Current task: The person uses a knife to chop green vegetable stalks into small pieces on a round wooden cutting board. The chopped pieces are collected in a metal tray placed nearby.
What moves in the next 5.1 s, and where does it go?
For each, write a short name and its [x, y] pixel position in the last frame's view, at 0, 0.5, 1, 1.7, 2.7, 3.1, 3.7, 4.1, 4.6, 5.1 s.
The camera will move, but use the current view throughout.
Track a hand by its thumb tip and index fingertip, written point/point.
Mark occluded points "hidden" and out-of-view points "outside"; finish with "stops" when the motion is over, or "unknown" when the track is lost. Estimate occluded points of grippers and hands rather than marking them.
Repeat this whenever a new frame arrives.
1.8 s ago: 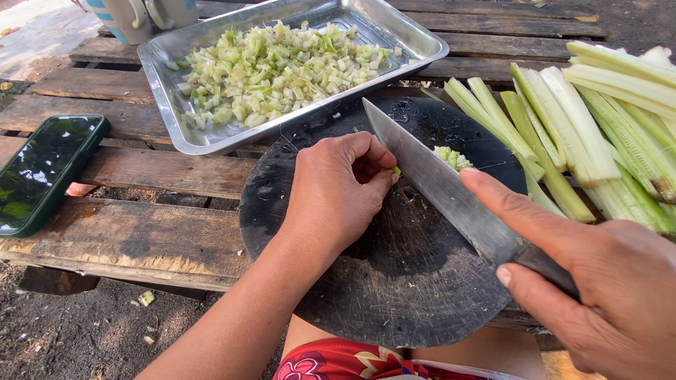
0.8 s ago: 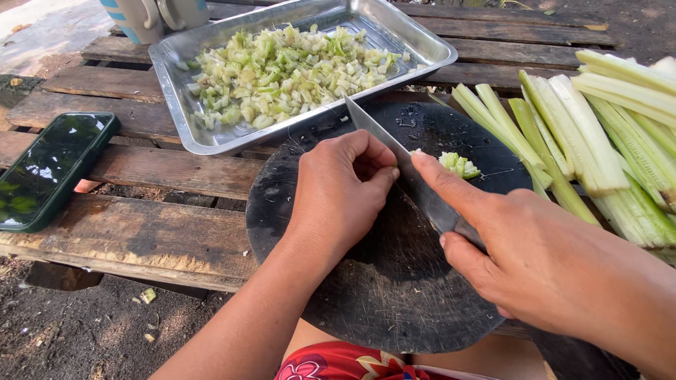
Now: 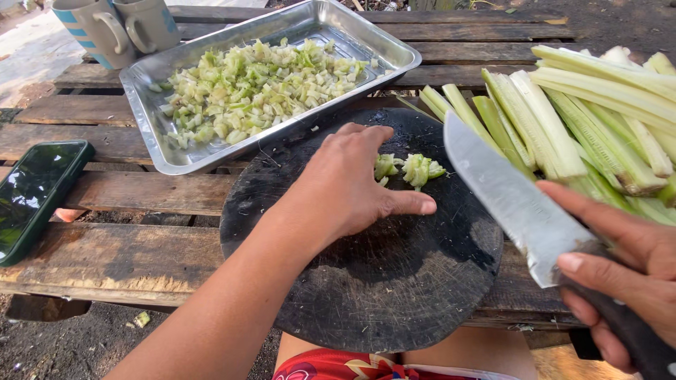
large kitchen knife with dark handle: [544, 234] [481, 244] [490, 139] [505, 181] [484, 201] [497, 194] [495, 197] [579, 151] [637, 157] [649, 165]
small heap of chopped green stalk pieces: [414, 169] [390, 163] [273, 69] hidden hidden hidden hidden hidden hidden hidden
small green stalk scrap: hidden hidden [384, 190] [356, 128] hidden hidden hidden hidden hidden hidden
left hand: [424, 215]/[382, 129] [407, 186]/[415, 155] [291, 95]/[284, 45] [353, 134]/[359, 124] [346, 140]/[340, 91] [356, 153]/[350, 108] [319, 134]/[319, 99] [391, 122]/[391, 92] [471, 97]/[452, 82] [472, 88]/[461, 74]
right hand: [560, 258]/[555, 201] [487, 262]/[474, 204] [495, 152]/[473, 81] [512, 193]/[514, 140] [490, 217]/[487, 158] [510, 214]/[511, 155] [505, 213]/[507, 155] [565, 193]/[578, 134] [648, 174]/[667, 111] [657, 181]/[671, 118]

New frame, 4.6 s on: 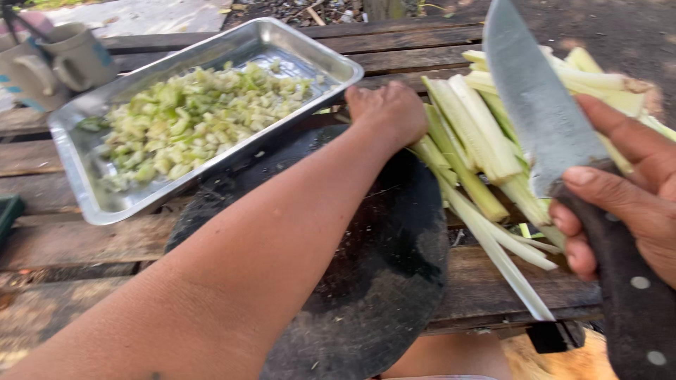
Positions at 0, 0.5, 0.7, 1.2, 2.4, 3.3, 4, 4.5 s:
large kitchen knife with dark handle: [565, 158] [575, 167] [578, 169] [580, 169] [434, 223] [393, 216] [418, 221] [377, 207]
thin pale green vegetable stalk: hidden [435, 145] [435, 145] [435, 144] [253, 197] [236, 217] [242, 215] [234, 219]
left hand: [412, 109]/[394, 93] [414, 98]/[404, 84] [420, 85]/[413, 94] [436, 92]/[425, 100] [323, 177]/[320, 165] [323, 169]/[322, 166] [318, 182]/[319, 167] [317, 183]/[319, 172]
right hand: [575, 176]/[587, 112] [582, 183]/[591, 119] [588, 187]/[597, 125] [589, 191]/[596, 127] [437, 253]/[430, 178] [399, 240]/[378, 163] [441, 255]/[413, 176] [385, 237]/[367, 162]

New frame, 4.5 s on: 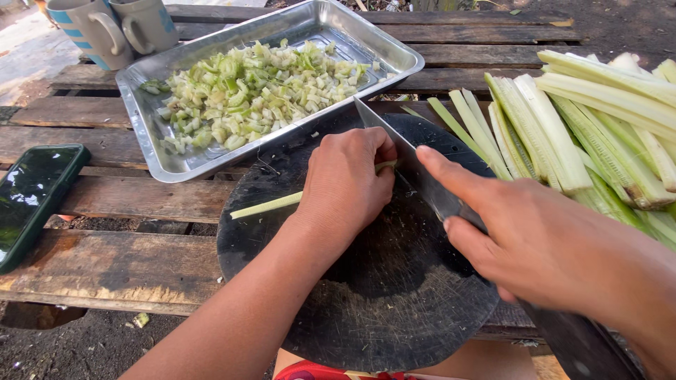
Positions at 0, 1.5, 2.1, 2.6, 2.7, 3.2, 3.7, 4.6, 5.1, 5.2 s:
large kitchen knife with dark handle: [446, 201] [463, 230] [495, 242] [435, 193] [439, 198] [490, 227] [426, 196] [486, 242] [456, 230] [448, 223]
thin pale green vegetable stalk: [301, 196] [303, 191] [318, 193] [315, 191] [319, 190] [315, 190] [310, 195] [319, 193] stops
left hand: [383, 170]/[385, 159] [367, 171]/[374, 156] [379, 174]/[382, 159] [379, 176]/[380, 160] [380, 173]/[378, 158] [376, 172]/[373, 161] [378, 175]/[374, 166] [374, 176]/[377, 164] [373, 170]/[374, 163] [373, 170]/[376, 164]
right hand: [456, 231]/[438, 154] [477, 257]/[453, 174] [516, 278]/[487, 194] [444, 220]/[424, 144] [447, 223]/[427, 147] [514, 263]/[483, 181] [430, 225]/[414, 148] [510, 286]/[481, 191] [475, 269]/[449, 178] [466, 260]/[443, 172]

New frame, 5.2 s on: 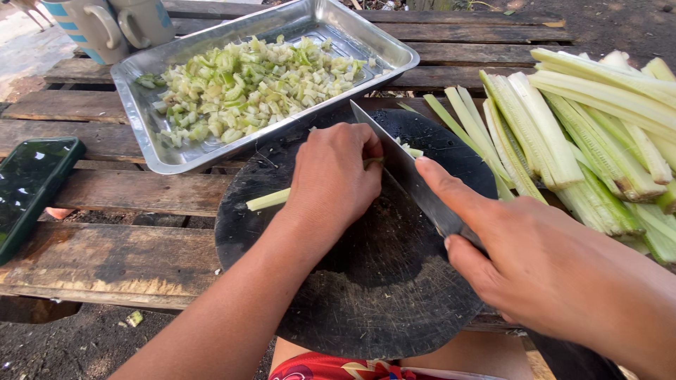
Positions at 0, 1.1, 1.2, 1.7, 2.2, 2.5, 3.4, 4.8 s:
large kitchen knife with dark handle: [444, 215] [463, 229] [437, 210] [468, 234] [453, 213] [469, 218] [439, 213] [454, 236]
thin pale green vegetable stalk: [315, 184] [312, 185] [312, 184] [317, 186] [303, 194] [320, 190] [320, 186] [313, 187]
left hand: [370, 163]/[372, 158] [366, 169]/[366, 158] [367, 171]/[366, 160] [363, 179]/[363, 164] [356, 183]/[348, 171] [366, 178]/[362, 164] [369, 169]/[364, 159] [355, 172]/[352, 160]
right hand: [461, 251]/[438, 165] [467, 262]/[443, 172] [459, 245]/[433, 163] [487, 271]/[457, 185] [465, 245]/[443, 162] [478, 244]/[457, 164] [453, 244]/[429, 161] [468, 271]/[437, 183]

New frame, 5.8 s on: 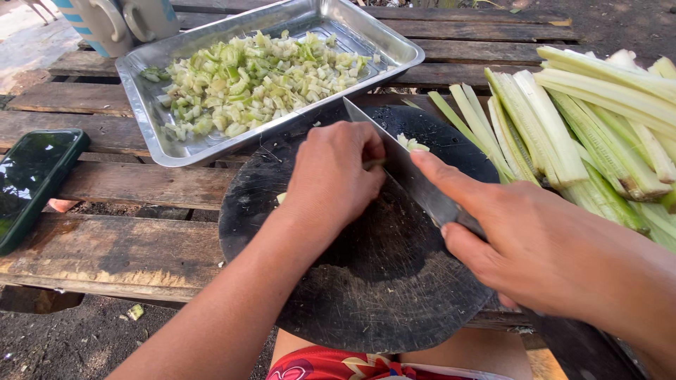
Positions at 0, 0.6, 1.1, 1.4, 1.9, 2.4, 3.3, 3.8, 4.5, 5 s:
large kitchen knife with dark handle: [439, 205] [464, 224] [489, 235] [464, 220] [459, 222] [483, 229] [480, 232] [490, 234] [462, 225] [438, 199]
thin pale green vegetable stalk: [338, 177] [356, 173] [371, 163] [370, 166] [363, 160] [368, 164] [353, 165] [374, 166] [368, 163] [357, 169]
left hand: [375, 172]/[371, 158] [362, 182]/[358, 168] [375, 170]/[373, 156] [374, 170]/[373, 159] [368, 162]/[365, 152] [373, 170]/[371, 156] [362, 172]/[363, 160] [379, 176]/[375, 159] [373, 167]/[370, 157] [361, 175]/[359, 161]
right hand: [459, 238]/[434, 159] [477, 260]/[450, 174] [508, 267]/[476, 182] [478, 253]/[451, 165] [476, 256]/[447, 170] [507, 265]/[475, 181] [496, 261]/[465, 178] [507, 269]/[473, 183] [479, 257]/[451, 171] [446, 229]/[424, 146]

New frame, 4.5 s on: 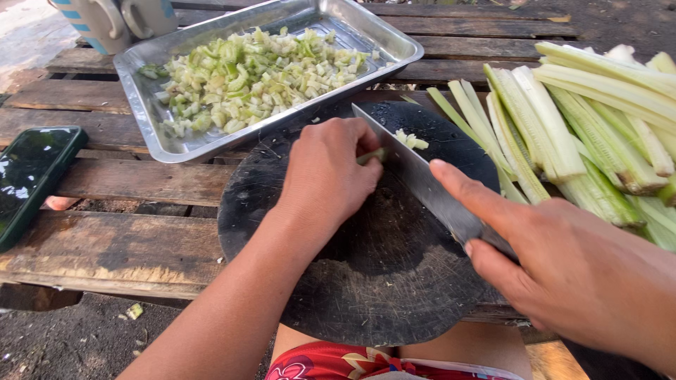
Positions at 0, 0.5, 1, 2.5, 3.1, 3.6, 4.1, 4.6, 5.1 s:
large kitchen knife with dark handle: [462, 220] [438, 193] [477, 230] [473, 218] [426, 193] [448, 221] [470, 206] [474, 228] [439, 200]
left hand: [373, 162]/[370, 152] [361, 169]/[359, 156] [369, 166]/[367, 153] [369, 163]/[360, 154] [373, 167]/[366, 157] [365, 166]/[359, 153] [365, 161]/[358, 148] [372, 164]/[363, 154] [373, 166]/[365, 154]
right hand: [478, 251]/[451, 165] [446, 223]/[424, 140] [490, 267]/[464, 175] [486, 254]/[462, 161] [435, 220]/[421, 142] [459, 253]/[433, 165] [479, 235]/[455, 155] [488, 260]/[457, 174] [455, 233]/[427, 151]

